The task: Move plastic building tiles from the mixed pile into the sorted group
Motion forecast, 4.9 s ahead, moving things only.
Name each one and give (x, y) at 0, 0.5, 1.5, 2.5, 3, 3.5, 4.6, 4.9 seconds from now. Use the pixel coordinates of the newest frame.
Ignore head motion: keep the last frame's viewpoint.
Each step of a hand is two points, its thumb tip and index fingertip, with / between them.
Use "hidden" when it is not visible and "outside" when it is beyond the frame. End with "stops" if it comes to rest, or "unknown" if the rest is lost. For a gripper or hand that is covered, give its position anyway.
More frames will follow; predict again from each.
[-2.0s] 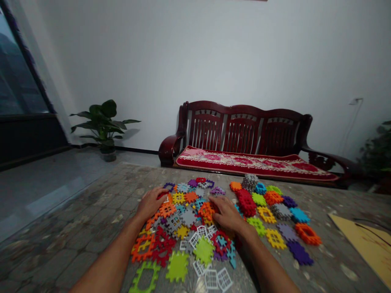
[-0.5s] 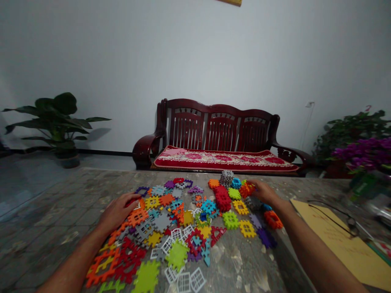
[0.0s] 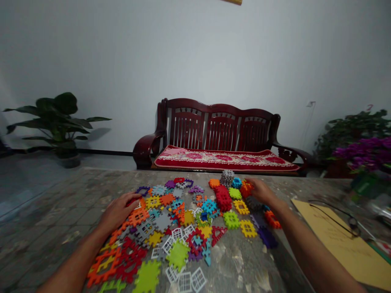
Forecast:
right hand: (253, 191)/(243, 181) (222, 185)/(216, 176) (254, 187)/(253, 182) (197, 212)/(192, 208) (202, 204)/(200, 200) (201, 197)/(200, 195) (202, 203)/(198, 194) (199, 207)/(195, 195)

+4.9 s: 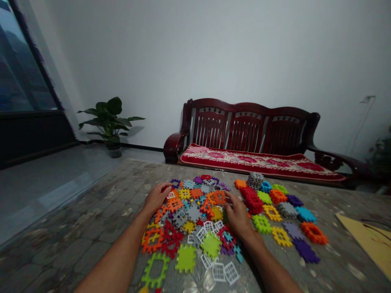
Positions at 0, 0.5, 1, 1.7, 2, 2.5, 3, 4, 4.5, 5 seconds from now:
orange lattice tile: hidden hidden hidden (184, 193) (184, 193) (184, 193) (190, 196) (205, 197) (203, 204) (213, 199)
left hand: (170, 187)/(173, 186) (168, 189)/(171, 188) (173, 196)/(171, 192) (181, 197)/(182, 200) (175, 193)/(173, 195) (180, 197)/(181, 190) (186, 193)/(189, 181) (202, 196)/(202, 191) (202, 199)/(201, 188) (178, 179)/(179, 177)
right hand: (227, 205)/(222, 192) (225, 207)/(223, 191) (225, 208)/(220, 195) (224, 208)/(219, 195) (225, 208)/(219, 195) (222, 207)/(216, 196) (221, 203)/(214, 195) (207, 203)/(207, 189) (206, 211)/(201, 192) (217, 206)/(211, 187)

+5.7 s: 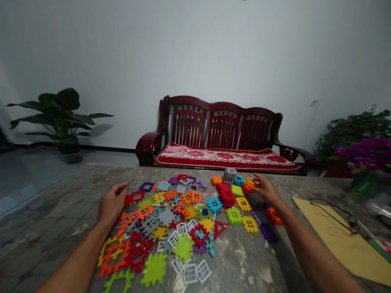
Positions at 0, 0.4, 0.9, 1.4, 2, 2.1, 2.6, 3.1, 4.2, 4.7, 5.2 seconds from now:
lime green solid tile: (184, 247) (184, 247) (184, 247) (184, 247) (184, 247) (184, 247) (184, 247) (184, 247) (184, 247) (184, 247) (179, 257)
red round-hole tile: (199, 234) (199, 234) (199, 234) (199, 234) (188, 224) (186, 223) (185, 229) (185, 229) (185, 229) (185, 229) hidden
left hand: (126, 189)/(127, 185) (127, 189)/(128, 186) (127, 190)/(128, 187) (127, 190)/(130, 187) (127, 191)/(131, 187) (128, 191)/(131, 187) (130, 192)/(134, 188) stops
right hand: (251, 187)/(250, 174) (256, 189)/(249, 174) (254, 191)/(246, 178) (239, 197)/(233, 191) (191, 236)/(187, 214) (187, 232)/(182, 212) (208, 213)/(202, 196) (204, 211)/(200, 197) (204, 208)/(200, 198) (187, 236)/(183, 215) (180, 245)/(171, 233)

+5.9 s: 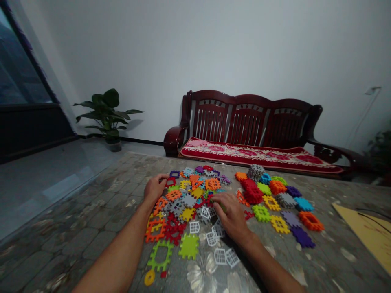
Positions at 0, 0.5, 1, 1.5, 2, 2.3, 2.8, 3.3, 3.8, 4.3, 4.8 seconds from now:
lime green solid tile: (219, 221) (225, 208) (225, 208) hidden hidden hidden hidden hidden hidden hidden hidden
yellow solid tile: (188, 214) (186, 215) (194, 204) (200, 196) (198, 198) (198, 197) (208, 189) (220, 188) hidden hidden hidden
gray lattice tile: (178, 207) (178, 207) (180, 200) hidden hidden hidden hidden (205, 188) (204, 188) (211, 185) hidden
right hand: (216, 204)/(211, 200) (185, 235)/(180, 207) (188, 211)/(179, 202) (210, 187)/(204, 181) (202, 203)/(199, 189) (201, 205)/(197, 191) (212, 192)/(210, 184) (227, 184)/(222, 182) (206, 197)/(202, 182) (216, 187)/(214, 178) (215, 189)/(208, 181)

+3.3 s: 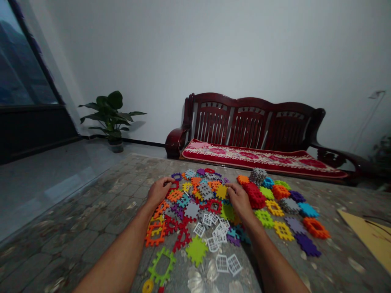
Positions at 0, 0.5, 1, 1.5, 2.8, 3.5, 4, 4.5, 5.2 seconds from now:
lime green open frame tile: (162, 265) (162, 265) (162, 265) (162, 265) (162, 265) (155, 274) (171, 252) (210, 197) (209, 198)
lime green solid tile: (197, 250) (197, 250) (197, 250) (197, 250) (197, 250) (197, 250) (197, 250) (197, 250) (207, 239)
left hand: (170, 183)/(174, 182) (170, 184)/(175, 182) (170, 183)/(174, 183) (170, 183)/(175, 182) (170, 181)/(170, 179) (163, 221)/(168, 214) outside/(167, 248) (196, 235)/(203, 230) (204, 249)/(202, 248)
right hand: (229, 187)/(224, 185) (207, 200)/(204, 186) (217, 190)/(215, 181) (216, 193)/(210, 185) (185, 219)/(180, 206) (157, 290)/(151, 256) (186, 264)/(168, 239) (212, 206)/(209, 189) (214, 246)/(211, 235)

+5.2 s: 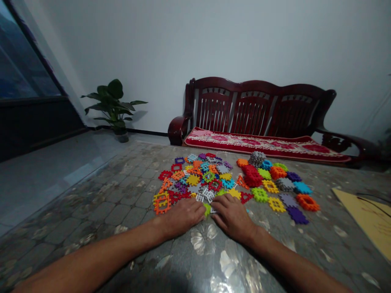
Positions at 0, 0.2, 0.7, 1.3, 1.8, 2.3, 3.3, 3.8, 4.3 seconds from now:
lime green solid tile: (207, 209) (207, 201) (224, 198) (224, 198) (224, 198) (224, 198) (211, 189) (210, 194) (209, 196)
orange open frame tile: (162, 203) (162, 203) (162, 203) (162, 203) (162, 203) (162, 203) (159, 208) (163, 211) (159, 212)
left hand: (204, 216)/(203, 216) (204, 199)/(203, 203) (206, 183)/(208, 173) (239, 223)/(244, 211) (216, 187)/(217, 186) (175, 162)/(177, 159) (180, 157)/(183, 159) (205, 156)/(202, 151) (205, 166)/(205, 162)
right hand: (213, 215)/(210, 207) (216, 208)/(213, 207) (221, 175)/(219, 169) (226, 172)/(220, 176) (225, 186)/(223, 178) (225, 203)/(222, 197) (217, 176)/(214, 175) (218, 163)/(219, 158) (219, 168)/(215, 169)

